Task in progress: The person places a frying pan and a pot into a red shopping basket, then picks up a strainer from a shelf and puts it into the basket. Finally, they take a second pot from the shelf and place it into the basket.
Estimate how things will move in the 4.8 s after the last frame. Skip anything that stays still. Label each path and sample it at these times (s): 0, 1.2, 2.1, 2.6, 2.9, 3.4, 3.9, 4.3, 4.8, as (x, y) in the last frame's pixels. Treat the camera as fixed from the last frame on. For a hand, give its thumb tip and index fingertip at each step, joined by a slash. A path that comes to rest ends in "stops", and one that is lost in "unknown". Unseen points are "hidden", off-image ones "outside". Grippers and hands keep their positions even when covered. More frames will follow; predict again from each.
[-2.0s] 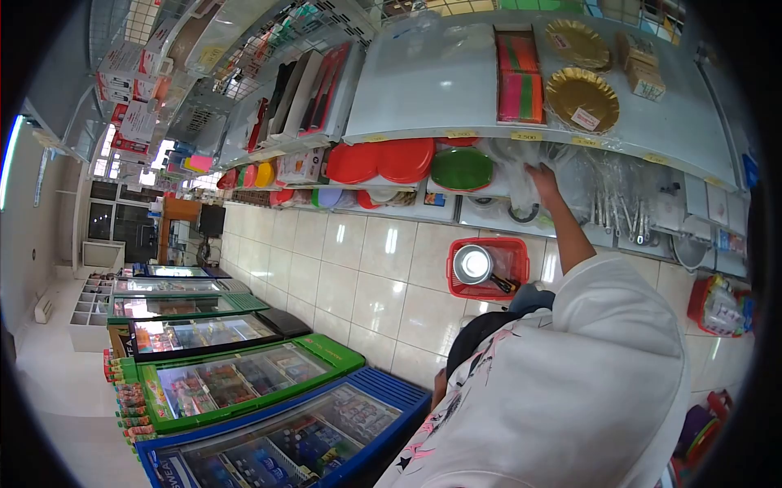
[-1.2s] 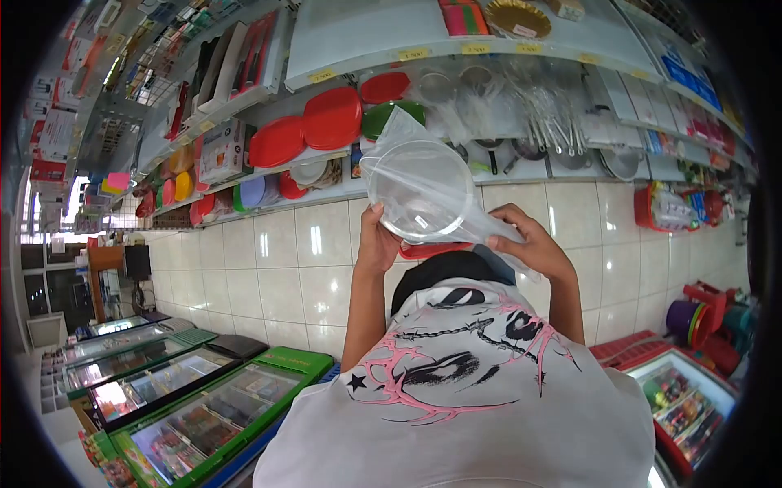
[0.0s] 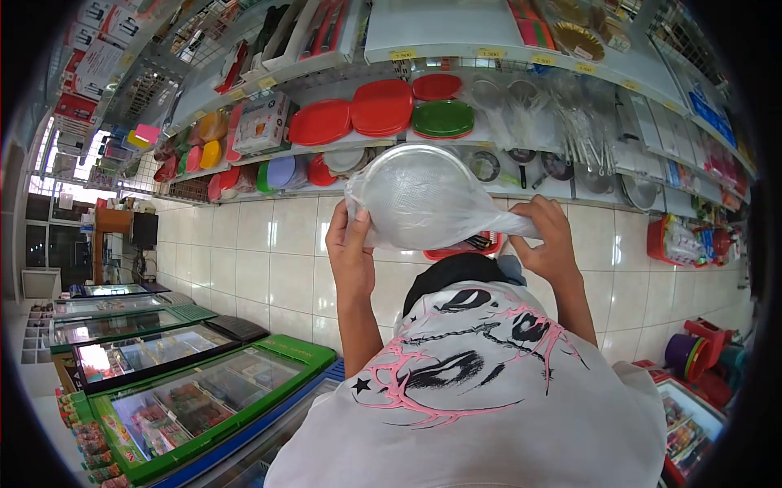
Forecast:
plastic-wrapped mesh strainer: (422, 199) (414, 210) (424, 211) (404, 234) (407, 222) (420, 240) (427, 227) (425, 219) (425, 219)
left hand: (357, 210)/(359, 191) (346, 207)/(360, 206) (367, 219)/(369, 216) (363, 228)/(364, 212) (366, 232)/(368, 222) (376, 240)/(383, 233) (376, 247)/(382, 246) (365, 235)/(373, 235) (365, 227)/(374, 219)
right hand: (518, 238)/(515, 210) (494, 241)/(496, 241) (519, 239)/(508, 223) (511, 289)/(476, 271) (512, 254)/(501, 229) (527, 227)/(521, 198) (549, 164)/(544, 164) (550, 168)/(536, 166) (554, 170)/(530, 163)

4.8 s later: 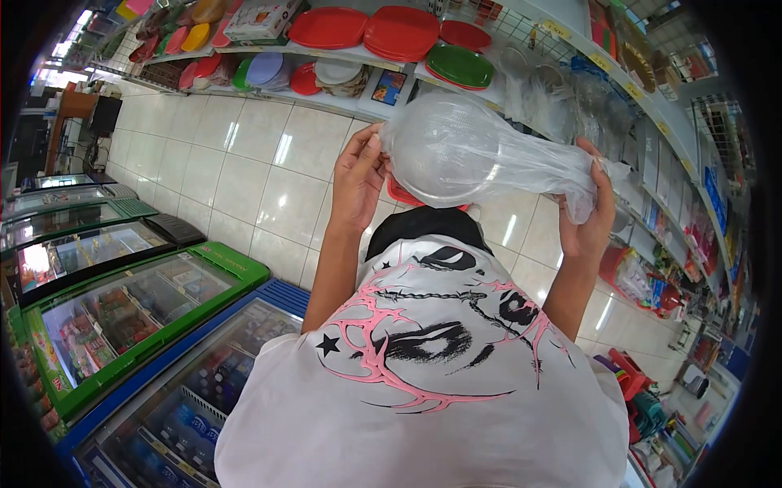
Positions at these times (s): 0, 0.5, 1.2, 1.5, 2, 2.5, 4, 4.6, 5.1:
plastic-wrapped mesh strainer: (451, 150) (460, 156) (434, 152) (427, 168) (461, 156) (459, 159) (491, 196) (460, 176) (445, 167)
left hand: (372, 137)/(384, 132) (393, 162)/(402, 166) (375, 161)/(394, 157) (371, 162)/(392, 154) (386, 161)/(406, 175) (382, 151)/(406, 149) (392, 223)/(396, 218) (438, 277)/(409, 258) (440, 273)/(420, 260)
right hand: (603, 161)/(577, 142) (594, 168)/(578, 170) (553, 197)/(548, 178) (540, 240)/(538, 215) (613, 171)/(601, 150) (619, 187)/(603, 159) (527, 194)/(524, 200) (494, 188)/(492, 185) (465, 181)/(462, 181)

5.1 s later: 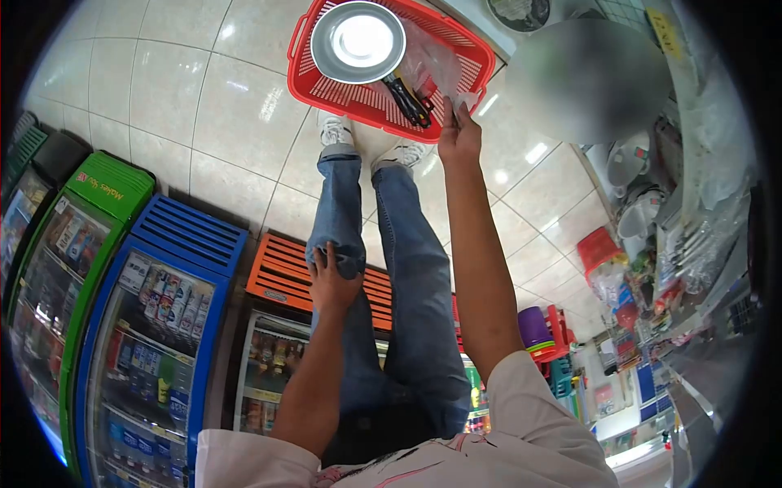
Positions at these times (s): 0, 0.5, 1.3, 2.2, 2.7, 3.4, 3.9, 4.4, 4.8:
right hand: (462, 104)/(456, 98) (479, 72)/(474, 79) (481, 56)/(489, 59) (479, 88)/(481, 89) (445, 118)/(450, 115) (436, 104)/(437, 98) (432, 101)/(438, 95) (453, 106)/(458, 111) (527, 136)/(522, 137)

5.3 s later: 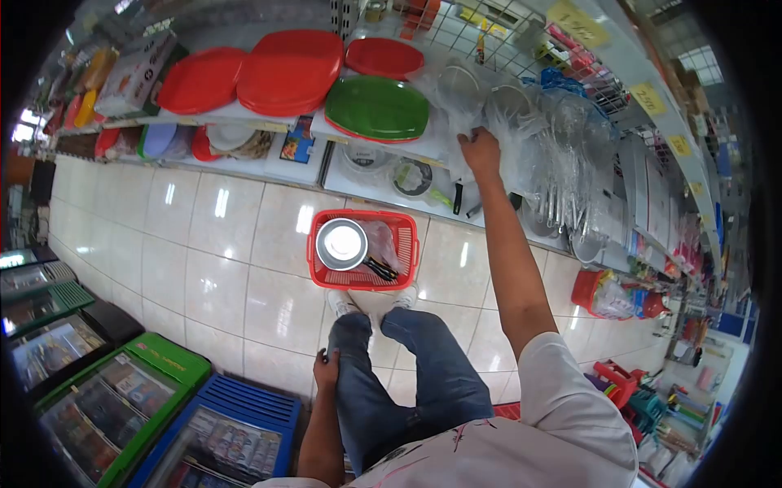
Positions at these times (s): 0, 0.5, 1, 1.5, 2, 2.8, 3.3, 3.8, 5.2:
plastic-wrapped mesh strainer: (459, 89) (470, 90) (490, 189) (533, 276) (532, 328) (453, 351) (392, 417) (330, 476) (238, 439)
left hand: (338, 352)/(324, 349) (318, 402)/(318, 401) (361, 352)/(355, 327) (561, 380)/(556, 357) (503, 469)/(514, 445) outside/(477, 452) unknown
right hand: (457, 136)/(474, 130) (485, 120)/(497, 118) (523, 283)/(527, 255) (549, 418)/(569, 375) (495, 472)/(452, 483) (467, 476)/outside outside/(492, 484) outside outside

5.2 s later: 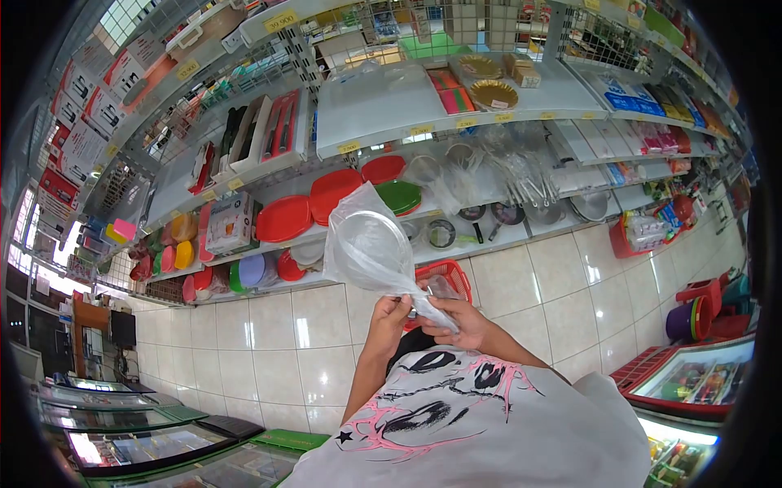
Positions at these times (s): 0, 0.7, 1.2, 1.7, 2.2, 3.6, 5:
right hand: (432, 297)/(421, 308) (423, 305)/(421, 288) (424, 300)/(410, 303) stops

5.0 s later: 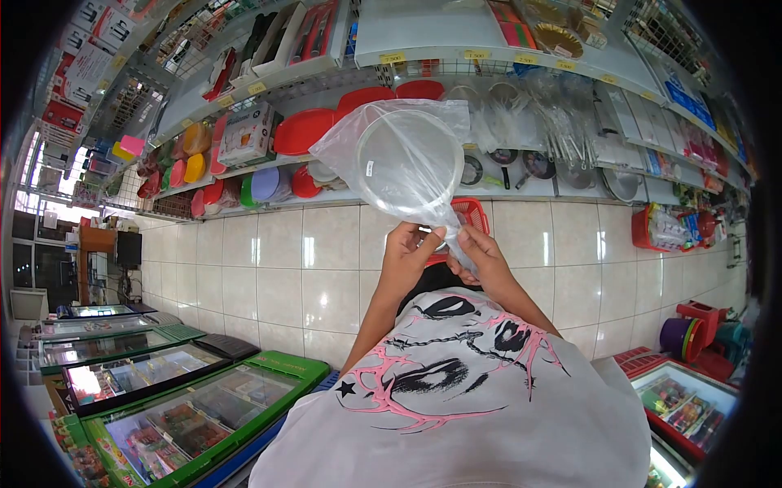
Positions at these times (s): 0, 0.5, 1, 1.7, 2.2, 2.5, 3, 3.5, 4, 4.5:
plastic-wrapped mesh strainer: (409, 160) (412, 161) (414, 161) (405, 213) (428, 179) (477, 207) (467, 214) (456, 220) stops
left hand: (442, 232)/(443, 219) (443, 234)/(444, 219) (406, 217)/(412, 198) (336, 214)/(342, 210) (364, 208)/(370, 206) (414, 271)/(410, 274) (468, 328)/(438, 319) (476, 322)/(451, 323) stops
right hand: (463, 230)/(448, 241) (463, 232)/(449, 245) (471, 229)/(460, 226) (499, 240)/(493, 206) (500, 216)/(500, 221) (519, 230)/(517, 241) (495, 227)/(492, 226) (476, 232)/(474, 229) (470, 236)/(470, 234) (471, 237)/(472, 234)

